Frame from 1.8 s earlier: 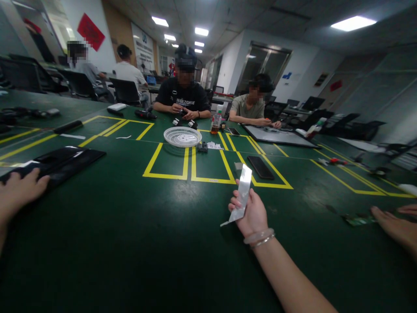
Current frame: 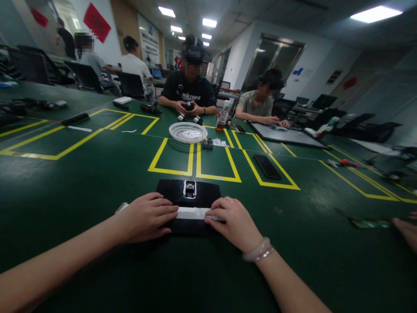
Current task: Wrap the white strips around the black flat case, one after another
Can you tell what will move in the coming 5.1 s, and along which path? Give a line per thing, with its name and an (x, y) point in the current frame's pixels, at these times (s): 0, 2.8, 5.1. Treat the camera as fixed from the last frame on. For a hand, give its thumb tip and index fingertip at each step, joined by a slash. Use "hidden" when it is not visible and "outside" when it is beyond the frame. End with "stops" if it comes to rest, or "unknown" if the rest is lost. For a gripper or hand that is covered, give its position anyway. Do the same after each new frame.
black flat case: (188, 207) (38, 157) (127, 163)
white flat ribbon strip: (179, 213) (75, 151) (241, 181)
left hand: (170, 228)/(181, 215) (74, 158)/(61, 165) (131, 180)/(128, 165)
right hand: (207, 220)/(206, 217) (210, 214)/(205, 212) (241, 184)/(237, 178)

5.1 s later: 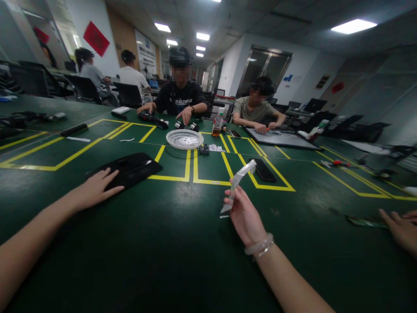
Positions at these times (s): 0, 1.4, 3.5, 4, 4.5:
black flat case: (125, 171) (186, 216) hidden (40, 173) (40, 173)
white flat ribbon strip: (235, 184) (175, 226) hidden hidden (120, 170)
left hand: (129, 188)/(126, 173) (170, 244)/(179, 231) unknown
right hand: (234, 188)/(231, 181) (204, 236)/(201, 235) (206, 225)/(202, 223) (205, 226)/(201, 223) (206, 225)/(198, 210)

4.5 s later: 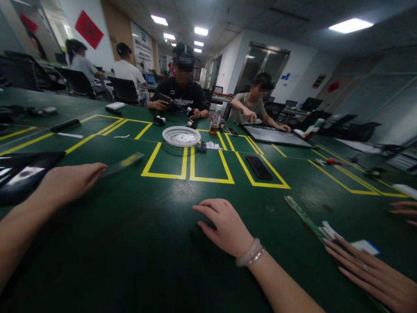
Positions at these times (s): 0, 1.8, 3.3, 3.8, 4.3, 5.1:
black flat case: (25, 174) hidden (176, 213) (178, 213) (164, 196) (78, 178)
white flat ribbon strip: (114, 168) (234, 182) (167, 224) (164, 224) (156, 207) hidden
right hand: (202, 223)/(194, 208) (234, 185)/(234, 177) (201, 232)/(192, 223) (199, 227)/(195, 223) (204, 222)/(197, 220) (211, 225)/(200, 225)

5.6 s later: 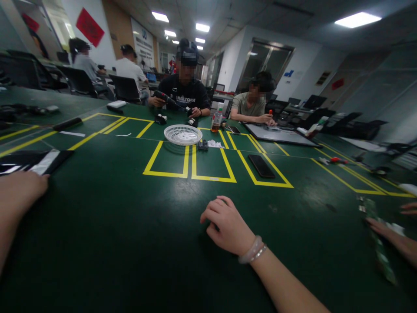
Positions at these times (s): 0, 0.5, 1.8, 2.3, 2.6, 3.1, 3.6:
black flat case: (31, 164) (31, 164) hidden hidden hidden (170, 198) (173, 205)
white flat ribbon strip: hidden (89, 156) (220, 174) (227, 183) (229, 183) (225, 171) (161, 213)
right hand: (213, 223)/(203, 224) (209, 229)/(207, 228) (233, 184)/(221, 197) (232, 185)/(225, 185) (232, 185)/(227, 186) (223, 190)/(220, 181) (203, 218)/(195, 216)

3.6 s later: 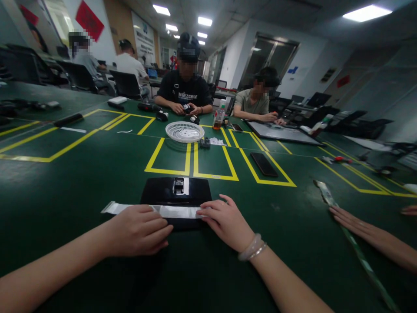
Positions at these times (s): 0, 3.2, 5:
black flat case: (176, 203) (30, 159) hidden
white flat ribbon strip: (163, 211) (106, 154) (229, 183)
left hand: (164, 237)/(173, 229) (86, 161)/(78, 159) unknown
right hand: (206, 217)/(197, 214) (206, 221)/(200, 217) (229, 188)/(225, 182)

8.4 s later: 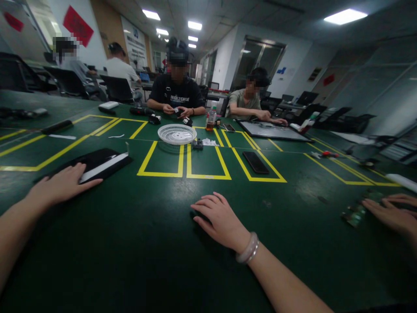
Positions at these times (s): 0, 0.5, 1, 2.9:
white flat ribbon strip: hidden hidden (103, 161) (222, 182)
right hand: (196, 219)/(190, 208) (197, 221)/(192, 215) (198, 221)/(190, 209) (224, 183)/(216, 177)

